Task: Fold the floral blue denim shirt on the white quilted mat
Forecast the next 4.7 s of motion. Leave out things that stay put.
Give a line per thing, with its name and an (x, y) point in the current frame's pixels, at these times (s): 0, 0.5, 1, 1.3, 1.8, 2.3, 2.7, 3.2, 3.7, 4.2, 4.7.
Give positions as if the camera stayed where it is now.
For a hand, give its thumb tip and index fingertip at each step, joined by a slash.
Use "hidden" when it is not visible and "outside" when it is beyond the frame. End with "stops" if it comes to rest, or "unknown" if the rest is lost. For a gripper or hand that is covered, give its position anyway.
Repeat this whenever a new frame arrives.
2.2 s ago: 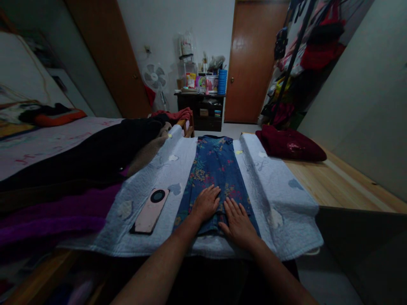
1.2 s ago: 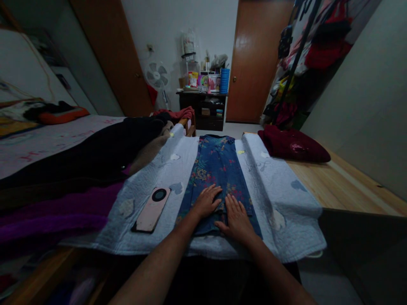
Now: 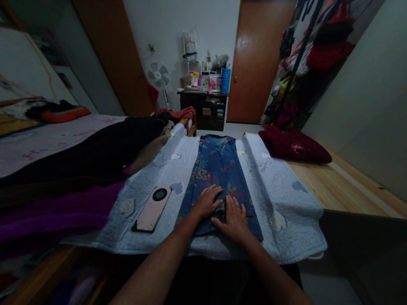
right hand: (214, 219)/(225, 198) (217, 220)/(222, 196) (213, 218)/(223, 196) (217, 220)/(222, 196) (223, 207)/(224, 191) (225, 200)/(225, 189) (226, 205)/(225, 193) (229, 218)/(225, 204) (233, 223)/(227, 209) (231, 192)/(226, 188) (226, 195)/(225, 186)

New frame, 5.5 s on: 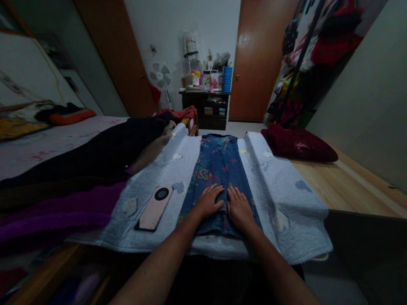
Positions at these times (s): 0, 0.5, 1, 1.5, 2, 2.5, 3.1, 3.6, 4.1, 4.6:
right hand: (229, 202)/(227, 190) (229, 210)/(227, 198) (231, 220)/(227, 204) (235, 219)/(230, 208) (231, 191)/(228, 184) (230, 194)/(229, 184) (231, 197)/(231, 186) (232, 201)/(232, 189) (234, 209)/(234, 196) (234, 209)/(235, 205)

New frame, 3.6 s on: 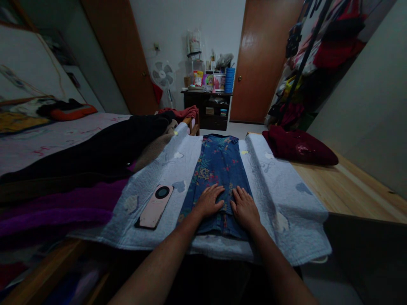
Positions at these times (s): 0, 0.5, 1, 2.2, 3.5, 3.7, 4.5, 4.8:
right hand: (232, 202)/(233, 190) (234, 210)/(234, 197) (235, 209)/(235, 205) (231, 198)/(231, 187) (230, 202)/(230, 190) (230, 204)/(230, 192) (222, 216)/(228, 198) (220, 219)/(228, 197)

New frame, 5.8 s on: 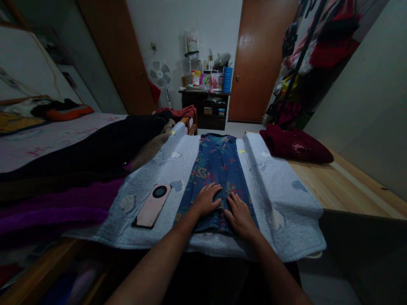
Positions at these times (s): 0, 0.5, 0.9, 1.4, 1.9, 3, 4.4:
left hand: (219, 201)/(222, 188) (220, 201)/(222, 188) (220, 201)/(222, 188) (219, 201)/(222, 188) (220, 200)/(222, 188) (219, 202)/(222, 188) (203, 190)/(203, 179)
right hand: (225, 212)/(226, 198) (220, 220)/(227, 198) (219, 223)/(226, 198) (217, 208)/(226, 196) (213, 217)/(225, 195) (224, 196)/(222, 187) (218, 203)/(222, 189)

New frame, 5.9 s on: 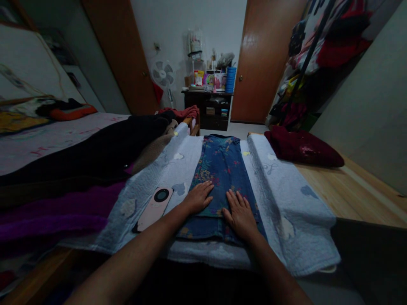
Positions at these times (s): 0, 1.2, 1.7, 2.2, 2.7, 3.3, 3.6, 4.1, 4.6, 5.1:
left hand: (212, 198)/(215, 187) (232, 190)/(233, 182) (230, 189)/(228, 178) (233, 188)/(230, 181) (222, 168)/(223, 170) (222, 160)/(221, 155) (222, 161)/(221, 155) (221, 159)/(219, 154) (221, 159)/(217, 154) (218, 158)/(216, 154)
right hand: (223, 209)/(226, 194) (241, 190)/(240, 180) (235, 174)/(240, 167) (235, 165)/(239, 161) (224, 163)/(228, 157) (230, 162)/(229, 160) (227, 158)/(229, 160) (223, 155)/(224, 158) (226, 152)/(223, 149) (220, 156)/(221, 152)

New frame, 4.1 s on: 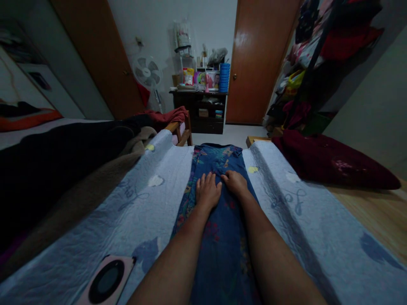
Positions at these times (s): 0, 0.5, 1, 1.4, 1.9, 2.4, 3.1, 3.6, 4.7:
left hand: (219, 183)/(215, 174) (220, 184)/(213, 175) (215, 182)/(211, 174) (221, 184)/(213, 174) (224, 185)/(215, 174) (224, 186)/(222, 175) stops
right hand: (222, 176)/(224, 179) (226, 172)/(221, 167) (217, 178)/(219, 170) (219, 174)/(227, 167) (222, 168)/(231, 160) (223, 163)/(230, 156) (222, 160)/(229, 154) (230, 160)/(234, 157) (228, 158)/(232, 153)

